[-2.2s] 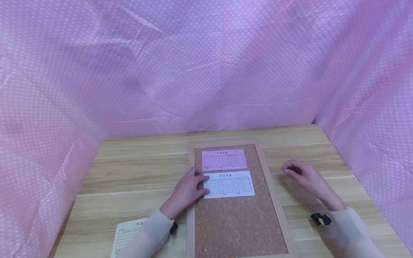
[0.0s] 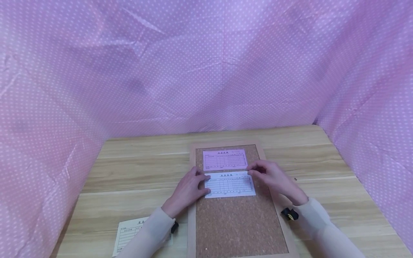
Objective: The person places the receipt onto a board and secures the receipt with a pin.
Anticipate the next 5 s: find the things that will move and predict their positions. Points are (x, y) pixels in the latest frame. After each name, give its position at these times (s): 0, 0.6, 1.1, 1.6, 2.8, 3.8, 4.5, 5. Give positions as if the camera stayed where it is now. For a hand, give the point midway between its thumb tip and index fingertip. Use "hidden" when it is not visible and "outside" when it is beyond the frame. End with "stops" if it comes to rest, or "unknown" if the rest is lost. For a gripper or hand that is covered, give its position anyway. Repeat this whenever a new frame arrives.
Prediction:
green push pin: (248, 172) (238, 172) (232, 174) (228, 173) stops
right hand: (248, 173) (238, 175) (232, 175) (228, 176) stops

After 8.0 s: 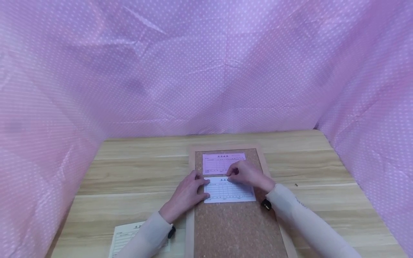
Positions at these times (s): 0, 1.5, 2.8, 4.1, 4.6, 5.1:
left hand: (207, 190) (207, 190) (207, 190) (189, 196) (166, 201) (146, 209)
right hand: (228, 180) (228, 180) (246, 185) (250, 194) (251, 194) unknown

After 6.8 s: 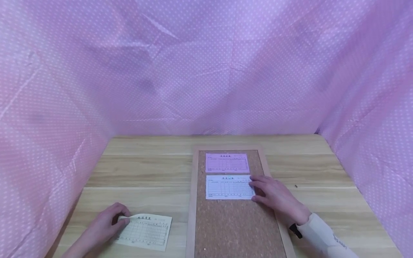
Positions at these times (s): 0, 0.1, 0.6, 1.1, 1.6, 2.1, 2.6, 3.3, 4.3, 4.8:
pale yellow receipt: (143, 231) (144, 230) (156, 216) (184, 202) (210, 197) (225, 197) (230, 199) (231, 202) (234, 211) (234, 214)
left hand: (125, 222) (127, 220) (135, 208) (163, 195) (190, 191) (204, 190) (210, 192) (207, 194) (210, 205) (211, 207)

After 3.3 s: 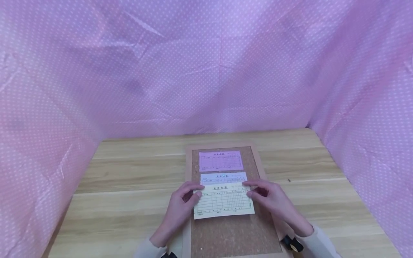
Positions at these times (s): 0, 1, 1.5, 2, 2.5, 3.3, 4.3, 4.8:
pale yellow receipt: (223, 201) (228, 209) (228, 212) stops
left hand: (201, 194) (204, 204) (205, 206) (206, 208) (205, 208) (206, 211) stops
right hand: (245, 192) (249, 203) (247, 205) (247, 206) (246, 206) (246, 208) (268, 189) (288, 177)

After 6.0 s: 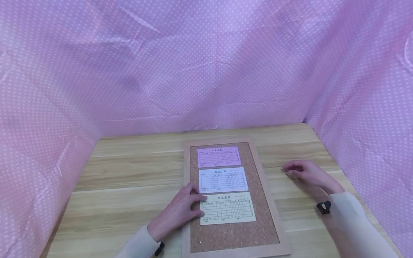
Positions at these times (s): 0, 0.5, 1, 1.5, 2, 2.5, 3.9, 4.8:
dark purple push pin: (286, 173) (286, 173) (286, 173) (285, 173) (286, 172) (287, 171) (270, 174) (253, 183)
right hand: (286, 173) (286, 174) (286, 175) (286, 175) (288, 174) (290, 172) (272, 176) (255, 185)

